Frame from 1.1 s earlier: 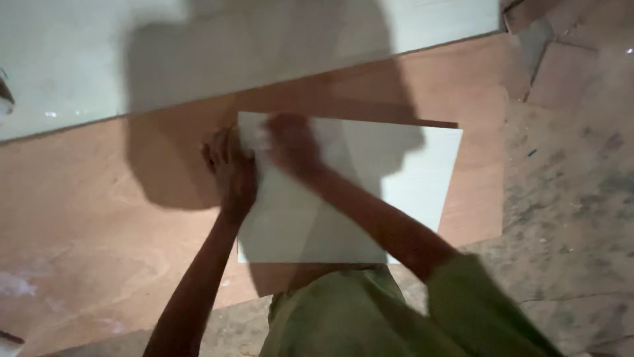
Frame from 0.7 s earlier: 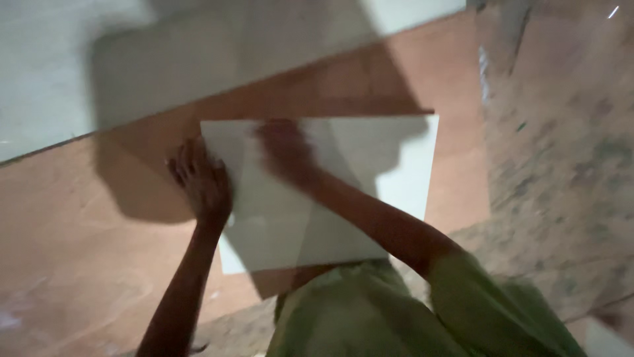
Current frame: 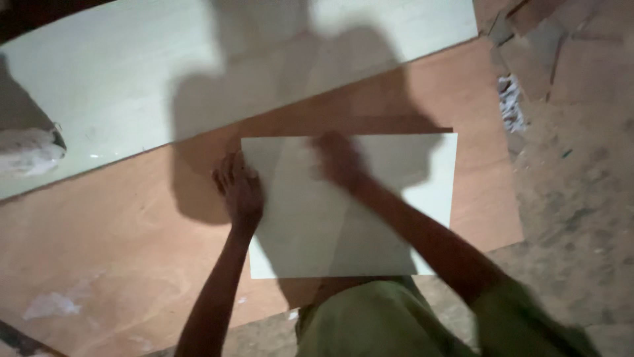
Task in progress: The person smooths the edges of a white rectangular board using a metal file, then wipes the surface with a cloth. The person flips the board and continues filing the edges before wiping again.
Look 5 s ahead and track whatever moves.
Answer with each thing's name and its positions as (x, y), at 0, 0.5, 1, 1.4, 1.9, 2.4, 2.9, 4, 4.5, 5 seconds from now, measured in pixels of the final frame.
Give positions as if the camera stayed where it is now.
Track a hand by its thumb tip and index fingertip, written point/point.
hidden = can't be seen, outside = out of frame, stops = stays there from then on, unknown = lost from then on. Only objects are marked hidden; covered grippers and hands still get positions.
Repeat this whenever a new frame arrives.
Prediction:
white rectangular board: (349, 206) (333, 196) (330, 200) (327, 197) (314, 204) (329, 218) (322, 214) (315, 207) (323, 195) (319, 212)
crumpled white cloth wad: (335, 157) (353, 156) (425, 165) (429, 185) (409, 162) (266, 154) (273, 147) (397, 252) (364, 226) (166, 166)
left hand: (254, 171)/(237, 153) (257, 172)/(242, 154) (253, 172)/(236, 151) (250, 177)/(234, 159) (247, 186)/(235, 171) (262, 247)/(250, 233) (255, 271)/(246, 266) (238, 254)/(235, 244) (264, 224)/(242, 209) (160, 168)/(142, 162)
right hand: (303, 162)/(301, 153) (356, 146)/(357, 138) (412, 167)/(427, 156) (422, 178)/(440, 172) (398, 167)/(415, 157) (259, 162)/(254, 149) (261, 173)/(256, 164) (387, 255)/(386, 242) (363, 230)/(364, 219) (351, 226)/(356, 210)

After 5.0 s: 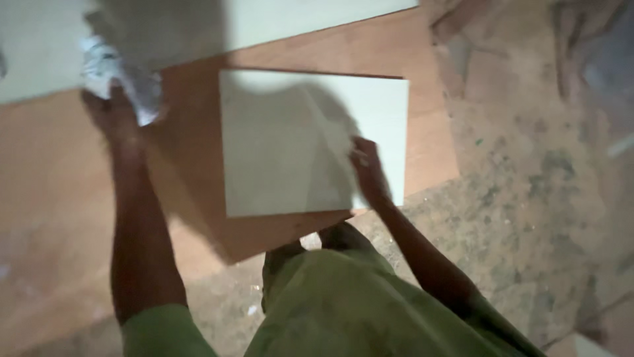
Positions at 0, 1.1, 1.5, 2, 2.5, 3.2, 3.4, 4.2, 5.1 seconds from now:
white rectangular board: (313, 142) (342, 126) (350, 120) (393, 129) (398, 148) (405, 89) (362, 119) (359, 108) (434, 122)
crumpled white cloth wad: (121, 79) outside stops
left hand: (116, 73)/(86, 68) (262, 145)/(239, 124) (256, 97)/(233, 79) (240, 156)/(211, 139) (242, 165)/(212, 151) (223, 123)/(217, 115) (193, 92)/(155, 55) (199, 97)/(195, 91) (277, 133)/(259, 113)
right hand: (349, 152)/(352, 139) (437, 166)/(454, 148) (432, 123)/(443, 115) (475, 133)/(503, 116) (476, 141)/(501, 124) (500, 113)/(507, 91) (498, 90)/(501, 66) (471, 89)/(461, 80) (507, 76)/(490, 72)

